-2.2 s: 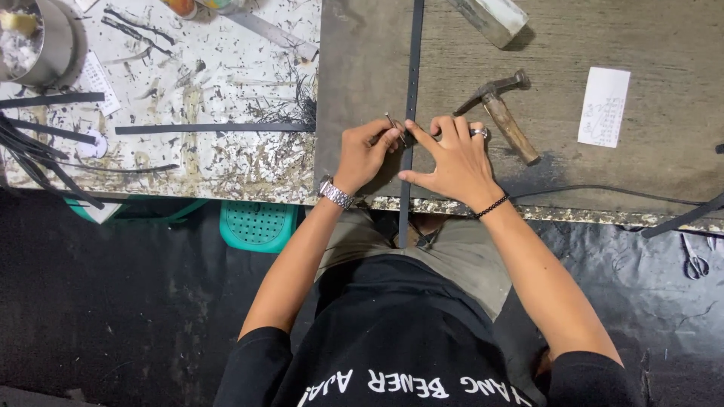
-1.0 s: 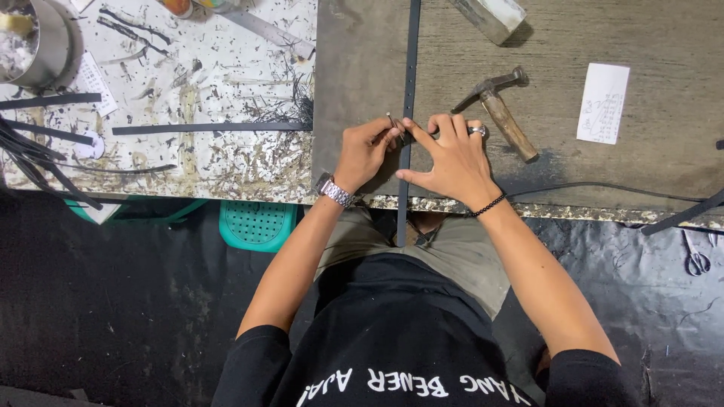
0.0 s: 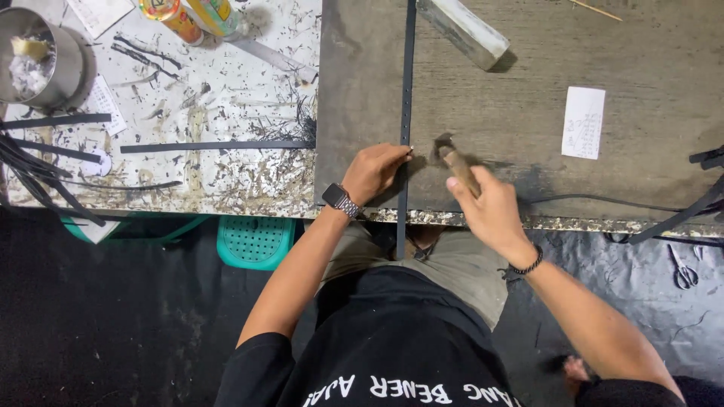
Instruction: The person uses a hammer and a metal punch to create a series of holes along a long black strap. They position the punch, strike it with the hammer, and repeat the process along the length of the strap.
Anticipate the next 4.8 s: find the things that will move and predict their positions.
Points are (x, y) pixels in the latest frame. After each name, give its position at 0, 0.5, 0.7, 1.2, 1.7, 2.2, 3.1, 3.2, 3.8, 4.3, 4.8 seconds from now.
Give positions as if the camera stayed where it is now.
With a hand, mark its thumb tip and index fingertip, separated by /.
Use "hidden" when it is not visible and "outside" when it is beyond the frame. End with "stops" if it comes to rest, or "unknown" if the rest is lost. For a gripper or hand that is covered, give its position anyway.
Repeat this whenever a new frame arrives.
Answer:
hammer with wooden handle: (459, 170) (489, 139) (479, 127) (479, 132) (479, 132) (479, 132) (479, 132) (485, 126) (463, 141) stops
thin metal punch: (409, 150) (408, 151) (407, 150) (382, 139) (391, 145) (393, 148) (403, 158) (401, 154) (397, 153) (399, 150) (404, 156)
left hand: (401, 157)/(410, 151) (399, 158)/(408, 152) (402, 157)/(408, 153) (372, 125)/(381, 131) (397, 151)/(397, 154) (396, 155)/(398, 156) (394, 162)/(405, 158) stops
right hand: (456, 179)/(462, 189) (475, 158)/(490, 171) (467, 143)/(487, 132) (400, 191)/(402, 152) (397, 194)/(402, 146) (397, 193)/(401, 146) (472, 150)/(495, 145) (479, 145)/(496, 140) (399, 187)/(413, 165) (399, 186)/(407, 157) (464, 160)/(461, 176)

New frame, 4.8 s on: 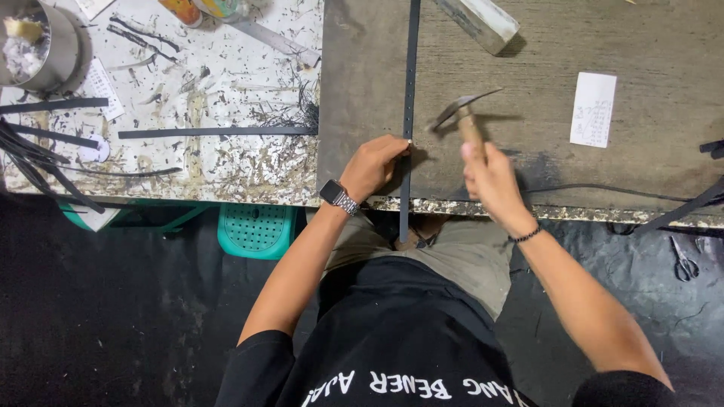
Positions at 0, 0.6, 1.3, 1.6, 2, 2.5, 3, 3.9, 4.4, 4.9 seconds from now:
hammer with wooden handle: (471, 131) (490, 127) (482, 114) (482, 114) (482, 114) (482, 114) (481, 114) (467, 164) (495, 127) (492, 116)
thin metal punch: (408, 144) (413, 144) (369, 105) (387, 136) (393, 142) (394, 142) (401, 148) (412, 148) (411, 149) (371, 119)
left hand: (397, 151)/(412, 147) (401, 152)/(412, 147) (359, 97)/(366, 102) (386, 130)/(388, 133) (392, 135)/(395, 140) (395, 138)/(398, 143) (392, 148)/(402, 147) (399, 153)/(413, 149) (408, 157)/(413, 154) (365, 105)/(372, 114)
right hand: (470, 147)/(466, 164) (477, 151)/(495, 157) (402, 184)/(404, 143) (404, 180)/(406, 137) (402, 183)/(406, 135) (403, 182)/(406, 134) (477, 139)/(494, 115) (461, 187)/(469, 185) (480, 147)/(504, 147) (403, 184)/(404, 145)

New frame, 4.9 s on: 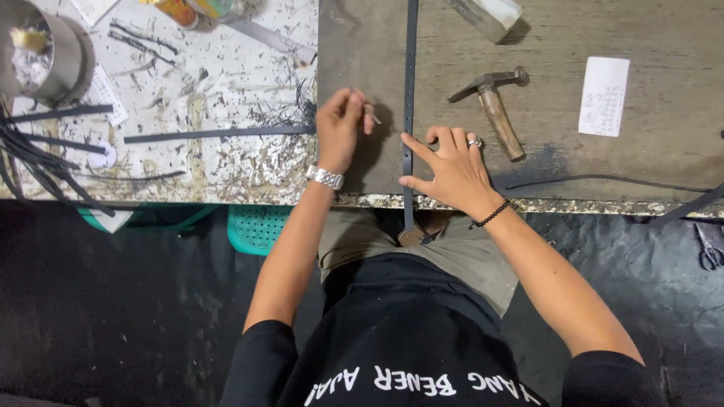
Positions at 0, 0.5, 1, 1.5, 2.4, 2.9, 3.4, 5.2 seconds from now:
hammer with wooden handle: (494, 107) (494, 107) (494, 107) (494, 107) (524, 197) (490, 110) (480, 117) (480, 117)
thin metal punch: (369, 113) (393, 139) (396, 139) (400, 138) (413, 148) (410, 145) (336, 102) (378, 121)
long black strap: (409, 97) (409, 97) (409, 97) (409, 97) (409, 97) (409, 97) (409, 97) (558, 112)
left hand: (362, 99)/(369, 108) (396, 136)/(399, 142) (397, 138)/(401, 144) (400, 141)/(403, 148) (399, 153)/(411, 149) (408, 156)/(411, 149) (328, 92)/(338, 99) (355, 166)/(354, 171)
right hand: (403, 179)/(404, 139) (402, 181)/(405, 128) (403, 182)/(405, 127) (403, 180)/(407, 127) (474, 182)/(481, 181) (476, 135)/(505, 127) (404, 180)/(413, 143) outside

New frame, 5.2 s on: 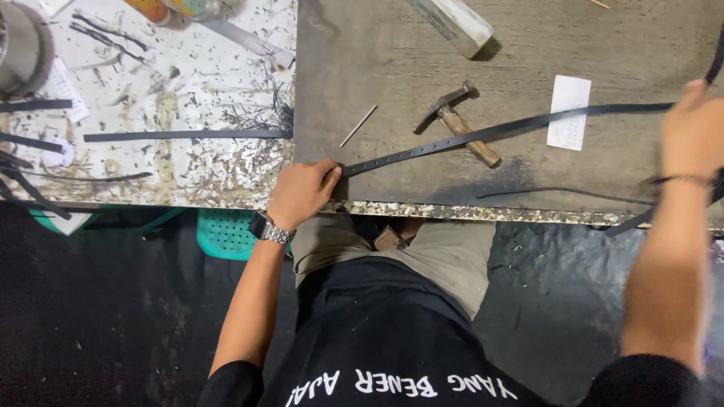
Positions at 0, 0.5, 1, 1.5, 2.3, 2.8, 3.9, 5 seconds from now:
long black strap: (532, 122) (523, 129) (517, 130) (515, 129) (511, 132) (506, 135) (505, 135) (585, 136)
left hand: (336, 169)/(335, 174) (324, 176)/(329, 174) (324, 175)/(328, 175) (321, 174)/(327, 173) (321, 174)/(326, 174) (311, 177)/(323, 169) (301, 174)/(314, 171) (364, 155)/(367, 159)
right hand: (700, 83)/(690, 112) (442, 176)/(436, 156) (432, 183)/(414, 162) (418, 185)/(402, 166) (387, 194)/(371, 173) (369, 200)/(355, 179) (350, 201)/(341, 191) (633, 141)/(625, 129)

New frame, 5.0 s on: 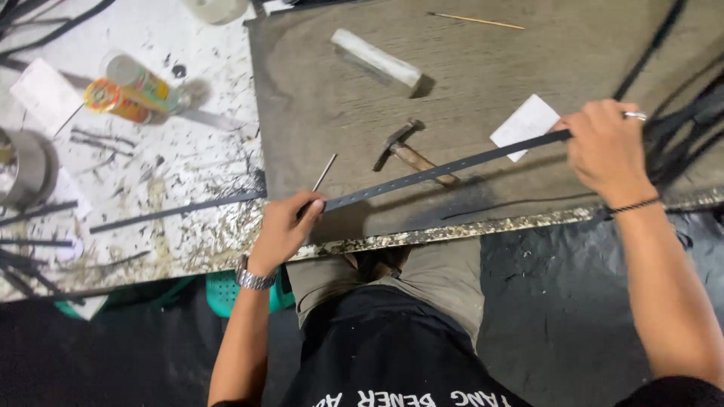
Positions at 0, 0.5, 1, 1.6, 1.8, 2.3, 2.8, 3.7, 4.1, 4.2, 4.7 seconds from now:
long black strap: (520, 146) (557, 159) outside hidden hidden hidden hidden hidden hidden hidden hidden
long black strap: hidden hidden hidden hidden hidden (637, 186) (643, 192) (493, 189) (446, 176) (438, 169) (457, 179)
left hand: (320, 203)/(327, 204) (243, 177)/(246, 178) outside (344, 164)/(350, 159) (426, 186)/(434, 182) (563, 224)/(572, 226) (498, 213)/(491, 210) (332, 262)/(339, 267) (310, 286)/(318, 287) (315, 287)/(322, 285) (295, 257)/(307, 250)

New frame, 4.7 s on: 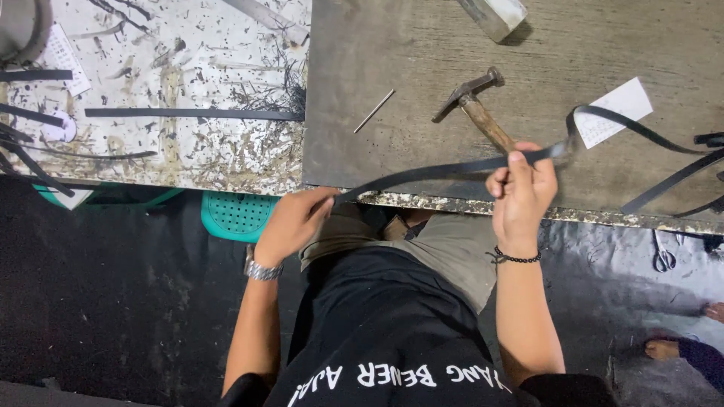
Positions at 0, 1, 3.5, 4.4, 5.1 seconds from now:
long black strap: (537, 156) (461, 222) (422, 56) outside (418, 15)
left hand: (328, 199)/(341, 194) (421, 181)/(423, 174) (400, 152)/(406, 148) (415, 127)/(415, 122) (403, 141)/(404, 135)
right hand: (515, 155)/(514, 145) (461, 230)/(465, 229) outside outside (412, 133)/(414, 109)

